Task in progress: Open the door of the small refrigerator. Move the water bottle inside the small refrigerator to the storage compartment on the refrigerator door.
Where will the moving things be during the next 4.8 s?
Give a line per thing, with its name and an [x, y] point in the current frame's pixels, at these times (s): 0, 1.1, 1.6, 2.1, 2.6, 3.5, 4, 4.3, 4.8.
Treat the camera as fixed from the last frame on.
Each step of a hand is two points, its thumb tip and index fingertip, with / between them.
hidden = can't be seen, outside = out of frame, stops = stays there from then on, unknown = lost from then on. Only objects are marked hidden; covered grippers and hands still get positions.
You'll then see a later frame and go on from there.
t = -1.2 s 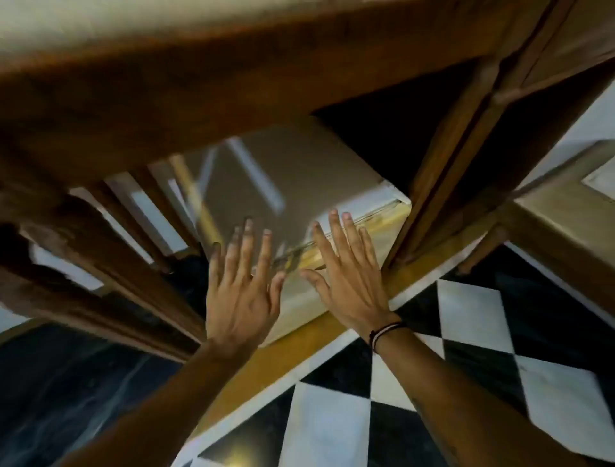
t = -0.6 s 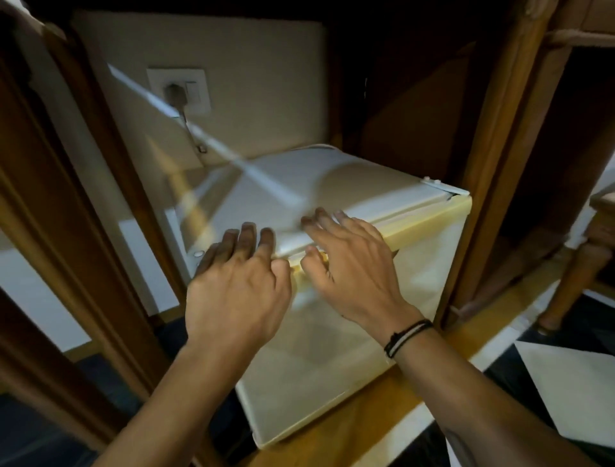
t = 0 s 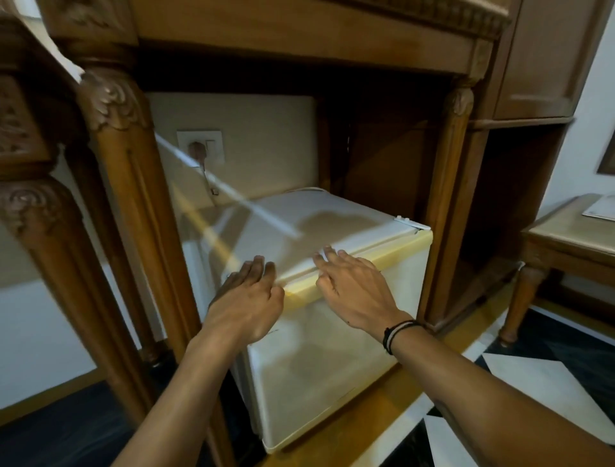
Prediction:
small refrigerator door: [336, 337] [528, 391] [545, 366] stops
pink-capped water bottle: hidden [436, 400] [434, 389] [421, 357] [420, 335] stops
pink-capped water bottle: hidden [306, 290] [306, 290] [306, 290] [306, 290] [304, 288] [313, 293] [352, 306] [457, 350]
left hand: [275, 277]/[272, 255] [284, 288]/[259, 254] [284, 280]/[257, 246] [289, 279]/[260, 244] [294, 280]/[262, 244] [289, 279]/[261, 244] [286, 278]/[261, 243] [282, 277]/[257, 244] [270, 280]/[247, 249]
right hand: [324, 275]/[315, 257] [545, 321]/[505, 300] [474, 400]/[468, 399] [436, 337]/[434, 330] [436, 307]/[429, 299] [310, 310]/[319, 308] [329, 301]/[332, 301] [383, 286]/[380, 277] [456, 306]/[448, 297]

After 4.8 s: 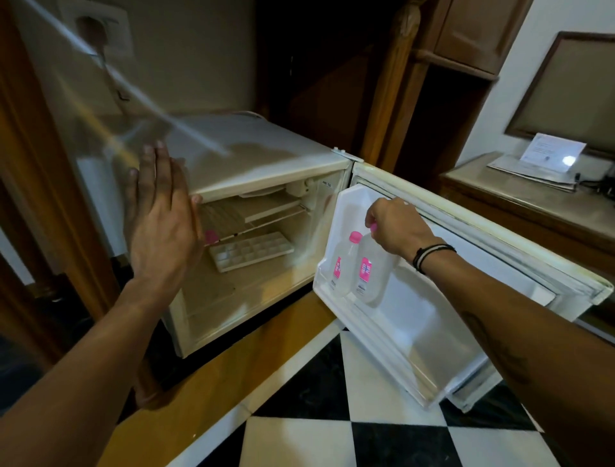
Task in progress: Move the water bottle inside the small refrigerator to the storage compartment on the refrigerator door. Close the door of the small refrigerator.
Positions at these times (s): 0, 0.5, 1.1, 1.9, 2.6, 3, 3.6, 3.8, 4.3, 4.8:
small refrigerator door: [447, 294] [447, 294] [447, 294] [447, 294] [447, 294] [447, 294] [440, 284] [440, 286] [389, 315] [257, 278]
pink-capped water bottle: [372, 267] [362, 279] [362, 277] [362, 277] [362, 277] [362, 277] [362, 277] [362, 277] [362, 277] hidden
pink-capped water bottle: [206, 226] [206, 226] [206, 226] [250, 229] [379, 289] [381, 297] [379, 301] [379, 301] [379, 301] hidden
left hand: [188, 190]/[159, 152] [176, 192]/[156, 157] [173, 191]/[161, 159] [177, 193]/[157, 159] [184, 194]/[152, 155] [184, 191]/[156, 152] [181, 196]/[152, 157] [180, 197]/[152, 157] [178, 199]/[160, 157] [175, 184]/[180, 180]
right hand: [376, 230]/[371, 222] [365, 246]/[360, 234] [227, 240]/[232, 220] [283, 237]/[283, 225] [376, 251]/[366, 250] [376, 272]/[372, 257] [439, 218]/[445, 198] [442, 231]/[444, 207] [379, 235]/[390, 224] [263, 201]/[268, 193]

